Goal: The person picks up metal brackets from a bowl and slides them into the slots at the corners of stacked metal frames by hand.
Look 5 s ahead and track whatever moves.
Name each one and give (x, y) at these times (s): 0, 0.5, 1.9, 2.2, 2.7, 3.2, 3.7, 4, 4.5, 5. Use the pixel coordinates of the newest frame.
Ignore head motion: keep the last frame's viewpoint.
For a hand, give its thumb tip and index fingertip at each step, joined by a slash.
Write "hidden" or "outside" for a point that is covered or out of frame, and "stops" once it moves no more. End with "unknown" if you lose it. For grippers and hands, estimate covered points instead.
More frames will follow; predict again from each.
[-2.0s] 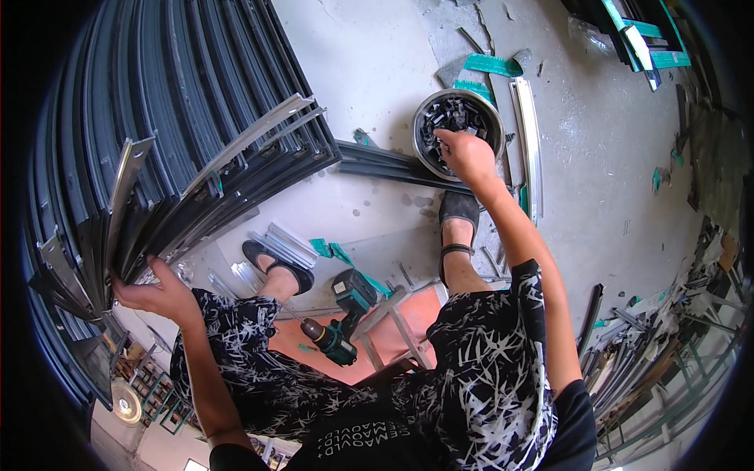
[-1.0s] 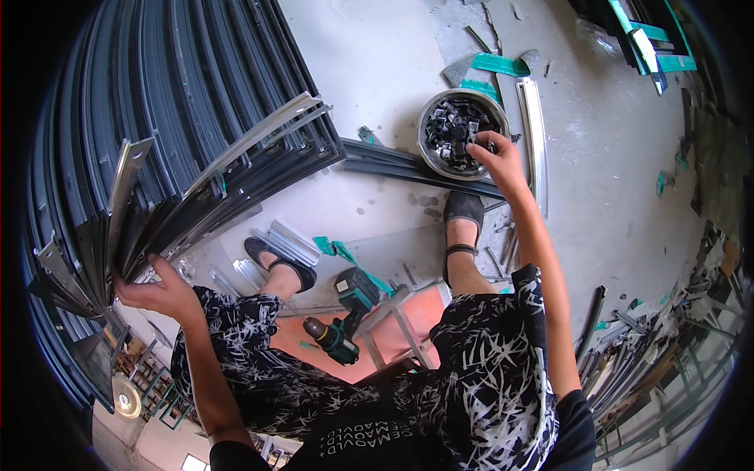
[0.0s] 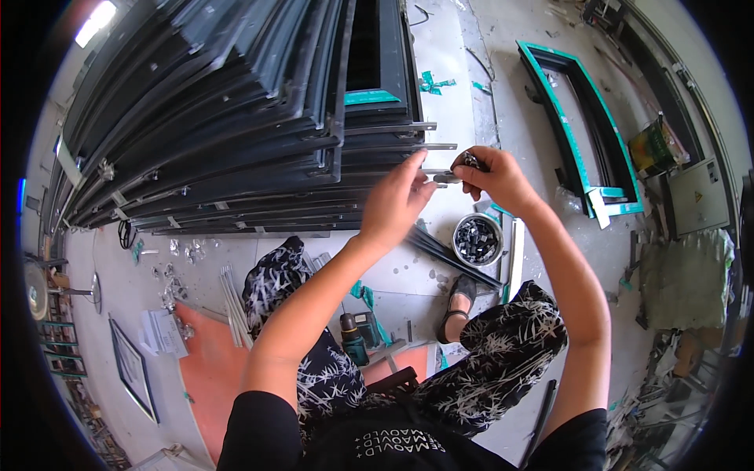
handful of small metal brackets: (464, 167) (462, 164) (450, 127) (429, 128) (459, 113) (427, 225) (400, 307) (378, 298) (459, 230) (532, 161)
long silver metal strip: hidden hidden hidden hidden hidden (248, 299) (250, 305) (229, 299) (431, 304) (546, 166)
left hand: (427, 184)/(426, 164) (424, 173)/(423, 164) (391, 159)/(412, 132) (382, 162)/(396, 133) (285, 279)/(282, 258) (271, 332)/(271, 330) (262, 338)/(262, 338) (229, 350)/(229, 350) (326, 338)/(308, 333) (433, 185)/(434, 166)
right hand: (458, 172)/(457, 171) (455, 171)/(461, 157) (428, 133)/(435, 125) (420, 132)/(429, 121) (442, 111)/(449, 111) (452, 228)/(455, 234) (390, 309)/(401, 304) (361, 305)/(363, 292) (357, 342)/(349, 326) (526, 165)/(531, 160)

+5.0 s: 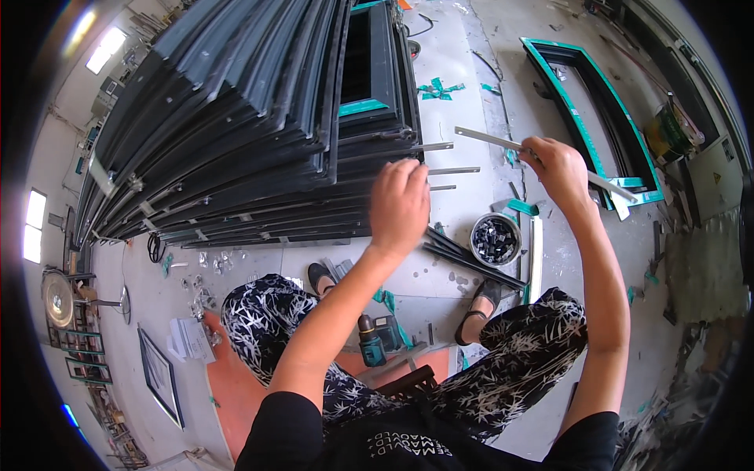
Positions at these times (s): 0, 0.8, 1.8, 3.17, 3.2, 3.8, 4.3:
handful of small metal brackets: (529, 153) (517, 152) (490, 135) hidden hidden (568, 131) (477, 160)
long silver metal strip: (544, 157) (524, 151) (502, 132) (472, 131) (467, 131) (419, 131) (381, 135)
left hand: (428, 186)/(427, 167) (420, 169)/(415, 158) (393, 143)/(370, 136) (390, 145)/(359, 140) (385, 146)/(357, 141) (287, 176)/(260, 182) (286, 206)/(287, 206)
right hand: (523, 158)/(528, 152) (509, 156)/(510, 149) (480, 139)/(481, 130) (461, 134)/(472, 127) (456, 135)/(468, 128) (545, 126)/(546, 119) (484, 160)/(467, 147)

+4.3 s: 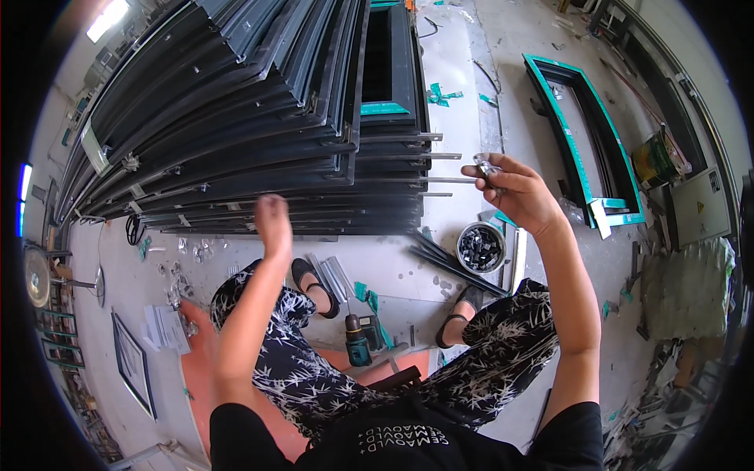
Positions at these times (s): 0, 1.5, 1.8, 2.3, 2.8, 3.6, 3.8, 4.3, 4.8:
handful of small metal brackets: (485, 172) (456, 139) (463, 135) (454, 131) (448, 139) (449, 171) (441, 194) (433, 212) (470, 182)
long silver metal strip: (395, 137) (391, 140) (414, 136) (417, 135) (416, 135) hidden hidden hidden hidden
left hand: (281, 198)/(281, 198) (375, 185)/(386, 191) (419, 174)/(421, 172) (426, 142)/(408, 145) (419, 140)/(400, 145) (238, 160)/(229, 156) (294, 189)/(296, 195) (413, 196)/(416, 180) (441, 176)/(448, 176)
right hand: (494, 173)/(477, 158) (450, 142)/(457, 139) (452, 139)/(454, 134) (438, 138)/(464, 136) (436, 145)/(454, 144) (444, 166)/(446, 163) (432, 196)/(433, 186) (437, 228)/(438, 193) (473, 187)/(470, 175)

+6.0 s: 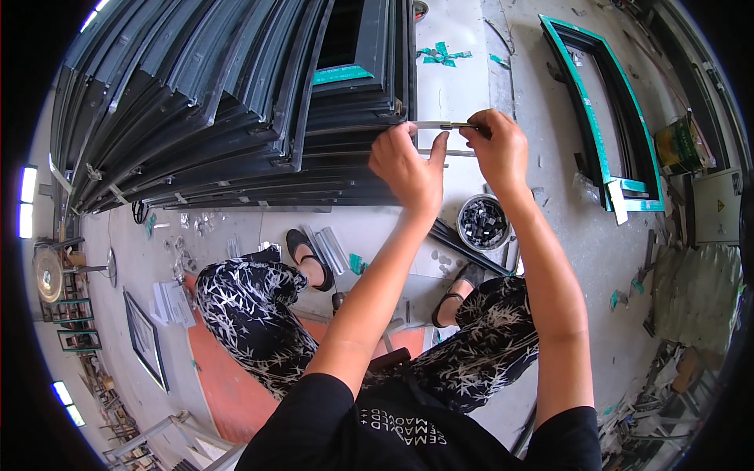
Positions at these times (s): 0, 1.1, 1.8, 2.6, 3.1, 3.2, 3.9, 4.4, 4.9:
handful of small metal brackets: (470, 126) (463, 123) (428, 125) (446, 127) hidden hidden hidden hidden hidden
silver metal strip with end hole: (429, 125) (422, 125) (402, 124) hidden hidden hidden hidden hidden hidden
left hand: (441, 136)/(415, 129) (352, 148)/(338, 140) (301, 139)/(270, 135) (369, 131)/(346, 139) (243, 154)/(233, 153) (251, 164)/(242, 163) outside/(416, 470) (487, 334)/(505, 345) (478, 273)/(477, 278)
right hand: (464, 131)/(473, 125) (459, 127)/(461, 119) (418, 127)/(427, 125) (430, 128)/(435, 124) (498, 134)/(497, 133) (501, 137)/(500, 136) (508, 222)/(512, 219) (500, 245)/(499, 237) (497, 247)/(501, 247)

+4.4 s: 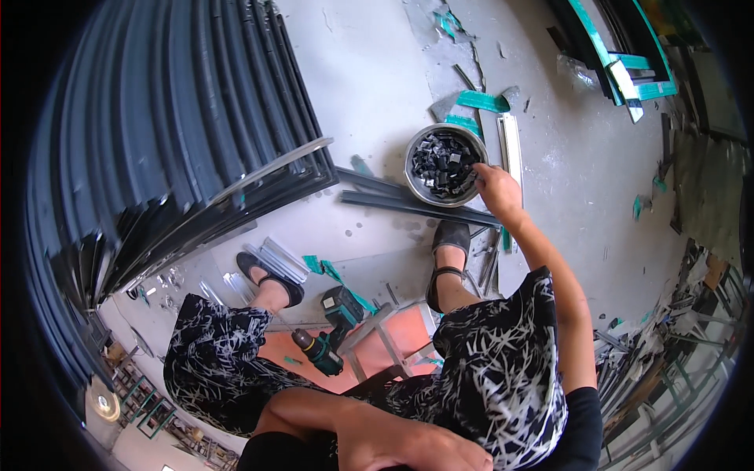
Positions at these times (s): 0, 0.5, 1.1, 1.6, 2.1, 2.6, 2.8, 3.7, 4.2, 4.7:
small grey metal bracket: hidden hidden hidden (465, 176) (428, 197) (421, 200) (422, 198) (423, 187) (385, 204) (365, 136)
left hand: outside (448, 265)/(450, 268) (408, 214)/(412, 209) (413, 182)/(412, 183) (415, 186)/(417, 192) (419, 188)/(422, 194) (410, 187)/(414, 193) (403, 194)/(410, 190) (370, 210)/(361, 200) (327, 180)/(319, 171)
right hand: (481, 181)/(478, 169) (478, 185)/(482, 183) (472, 186)/(472, 184) (465, 182)/(466, 168) (437, 195)/(434, 188) (441, 196)/(440, 191) (443, 187)/(437, 179) (435, 187)/(427, 183) (398, 212)/(402, 196) (367, 144)/(372, 132)

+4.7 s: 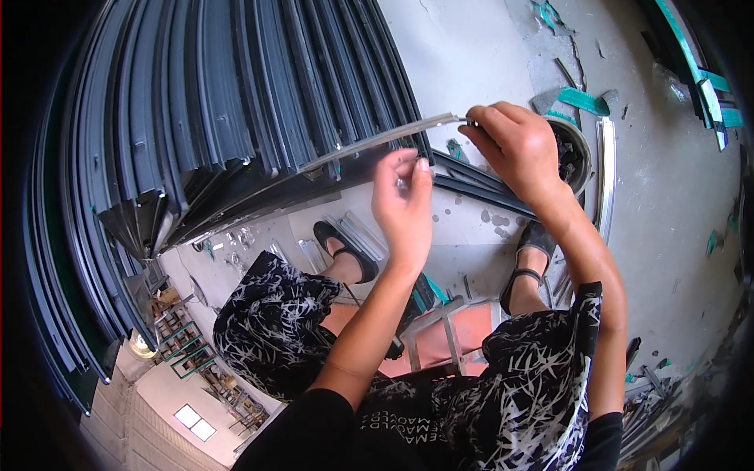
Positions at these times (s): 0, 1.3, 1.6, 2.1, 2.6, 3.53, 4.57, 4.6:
small grey metal bracket: (467, 121) (368, 145) (374, 143) (375, 134) (461, 152) (501, 150) (350, 159) (336, 161)
small shiny metal brackets: hidden (351, 183) (361, 182) (360, 176) (352, 176) (350, 246) (341, 226) (334, 230)
left hand: (422, 163)/(414, 153) (367, 158)/(350, 157) (375, 154)/(359, 155) (373, 148)/(361, 153) (363, 145)/(354, 161) (369, 211)/(359, 209) (349, 182)/(318, 172) (340, 190)/(310, 183)
right hand: (468, 130)/(475, 118) (382, 148)/(391, 146) (387, 146)/(393, 137) (373, 145)/(380, 133) (465, 157)/(467, 132) (505, 162)/(513, 135) (369, 171)/(368, 138) (363, 177)/(359, 146)

